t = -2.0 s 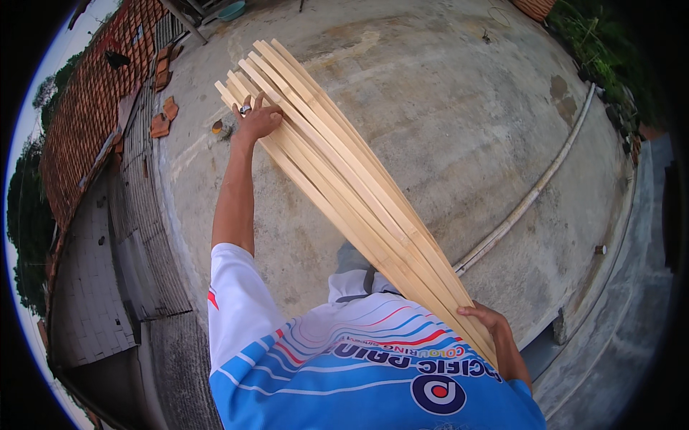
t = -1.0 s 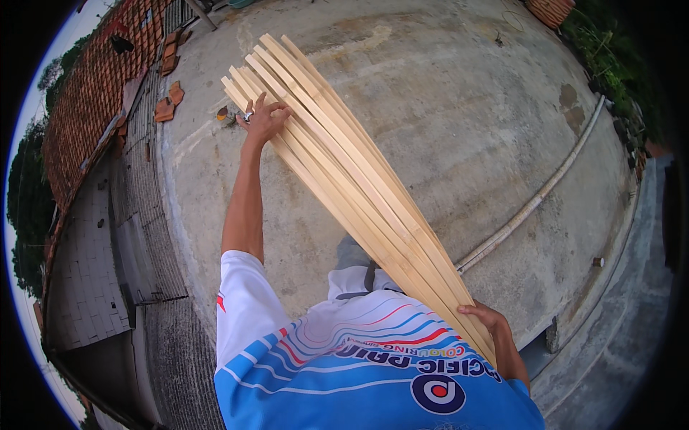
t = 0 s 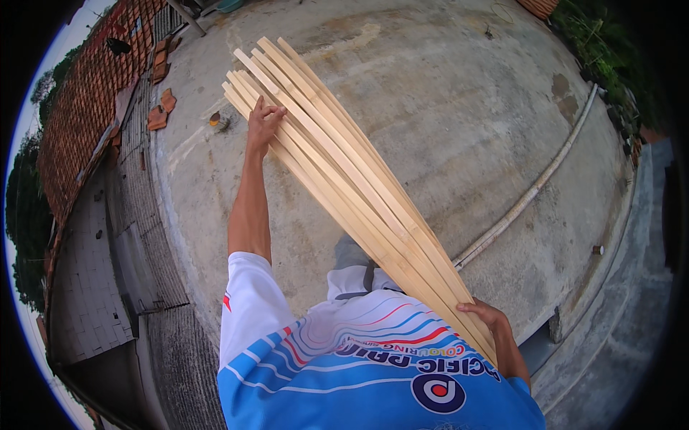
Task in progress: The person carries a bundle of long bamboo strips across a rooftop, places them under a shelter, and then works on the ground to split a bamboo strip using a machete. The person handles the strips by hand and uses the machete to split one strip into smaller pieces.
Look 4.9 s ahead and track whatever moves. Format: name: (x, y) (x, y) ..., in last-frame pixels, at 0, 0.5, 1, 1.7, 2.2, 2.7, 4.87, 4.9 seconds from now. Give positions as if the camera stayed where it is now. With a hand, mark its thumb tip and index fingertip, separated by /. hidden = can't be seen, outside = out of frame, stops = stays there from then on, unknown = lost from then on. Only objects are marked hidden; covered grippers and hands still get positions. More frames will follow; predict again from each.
bundle of long bamboo strips: (374, 209) (372, 204) (375, 200) (377, 200) (377, 197) (377, 186) (176, 43) (173, 42)
left hand: (282, 109)/(281, 111) (220, 140)/(226, 138) (263, 126)/(266, 141) (262, 149)/(263, 159) (268, 154)/(290, 154) (371, 199)/(388, 200) (171, 34)/(174, 41) (167, 32)/(170, 40)
right hand: (457, 307)/(450, 301) (457, 307)/(450, 297) (459, 304)/(453, 295) (461, 303)/(455, 293) (464, 300)/(457, 294) (457, 281)/(452, 274) (229, 24)/(236, 34) (225, 24)/(232, 34)

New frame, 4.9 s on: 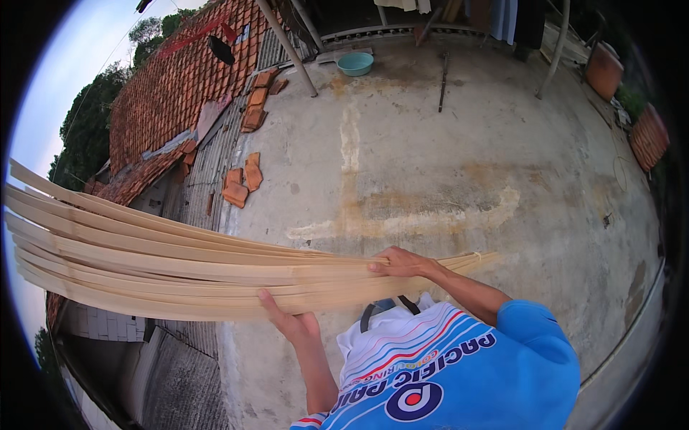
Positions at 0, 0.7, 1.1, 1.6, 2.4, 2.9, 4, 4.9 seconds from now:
bundle of long bamboo strips: (269, 282) (269, 173) (271, 186) (252, 222) (216, 260) (189, 259) (192, 262) (188, 266)
left hand: (259, 295)/(263, 276) (263, 180)/(257, 177) (233, 214)/(257, 187) (234, 211)/(262, 187) unknown
right hand: (369, 268)/(373, 268) (334, 191)/(330, 184) (338, 196)/(339, 197) (326, 213)/(323, 214) (236, 215)/(230, 208) (166, 232)/(167, 226) (141, 211)/(144, 206) (116, 196)/(122, 191)

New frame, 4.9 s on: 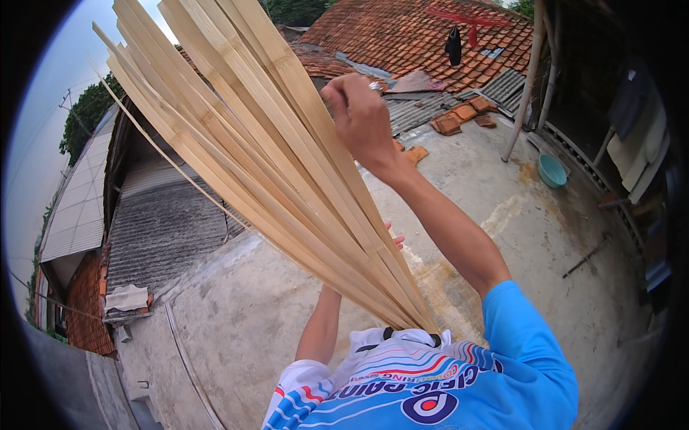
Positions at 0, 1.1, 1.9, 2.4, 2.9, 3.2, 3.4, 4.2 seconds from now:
bundle of long bamboo strips: (318, 215) (312, 210) (297, 210) (294, 208) (284, 206) (281, 203) (290, 203) (287, 208)
right hand: (326, 93)/(336, 95) (312, 80)/(310, 72) (221, 154)/(222, 131) (234, 145)/(239, 140) (256, 150)/(264, 144) (168, 115)/(164, 103) (173, 128)/(159, 120) (190, 67)/(193, 59)

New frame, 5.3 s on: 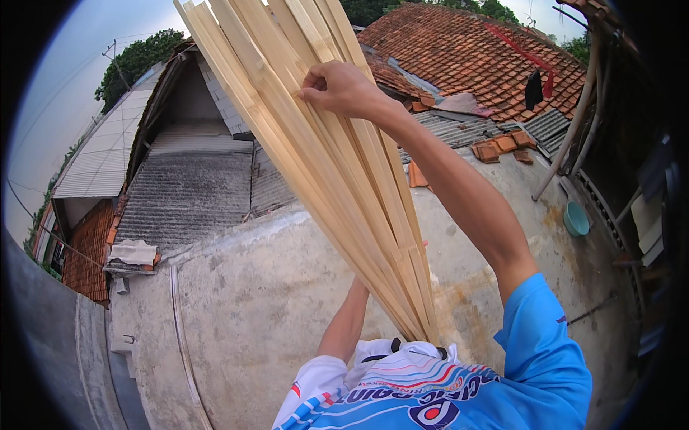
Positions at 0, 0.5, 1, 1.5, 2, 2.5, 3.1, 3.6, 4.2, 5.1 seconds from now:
bundle of long bamboo strips: (357, 199) (356, 197) (357, 198) (361, 200) (361, 209) (355, 207) (357, 240) (362, 248) stops
left hand: (388, 229)/(413, 228) (392, 231)/(414, 230) (390, 231)/(414, 228) (392, 232)/(415, 227) (389, 232)/(410, 227) (386, 231)/(407, 224) (361, 235)/(385, 227) (366, 240)/(389, 233) (369, 239)/(393, 232) (360, 247)/(384, 239)
right hand: (304, 93)/(311, 91) (307, 53)/(314, 52) (327, 107)/(336, 104) (329, 87)/(332, 83) (316, 187)/(319, 179) (316, 118)/(326, 117) (390, 222)/(387, 215) (396, 272)/(398, 266) (389, 268)/(395, 266) (422, 192)/(428, 189)

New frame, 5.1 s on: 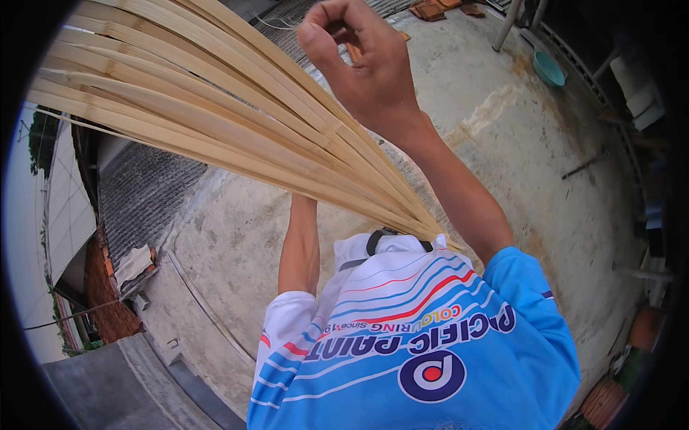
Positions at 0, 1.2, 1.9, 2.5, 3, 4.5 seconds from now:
bundle of long bamboo strips: (298, 147) (301, 147) (297, 152) (301, 152) (292, 164) (286, 172)
left hand: (291, 145)/(319, 124) (298, 130)/(325, 112) (302, 125)/(325, 109) (297, 126)/(320, 110) (291, 131)/(310, 117) (288, 135)/(308, 120)
right hand: (303, 48)/(315, 42) (414, 142)/(414, 141) (372, 164)/(374, 164) (423, 150)/(417, 148) (391, 193)/(393, 194) (389, 218)/(389, 221)

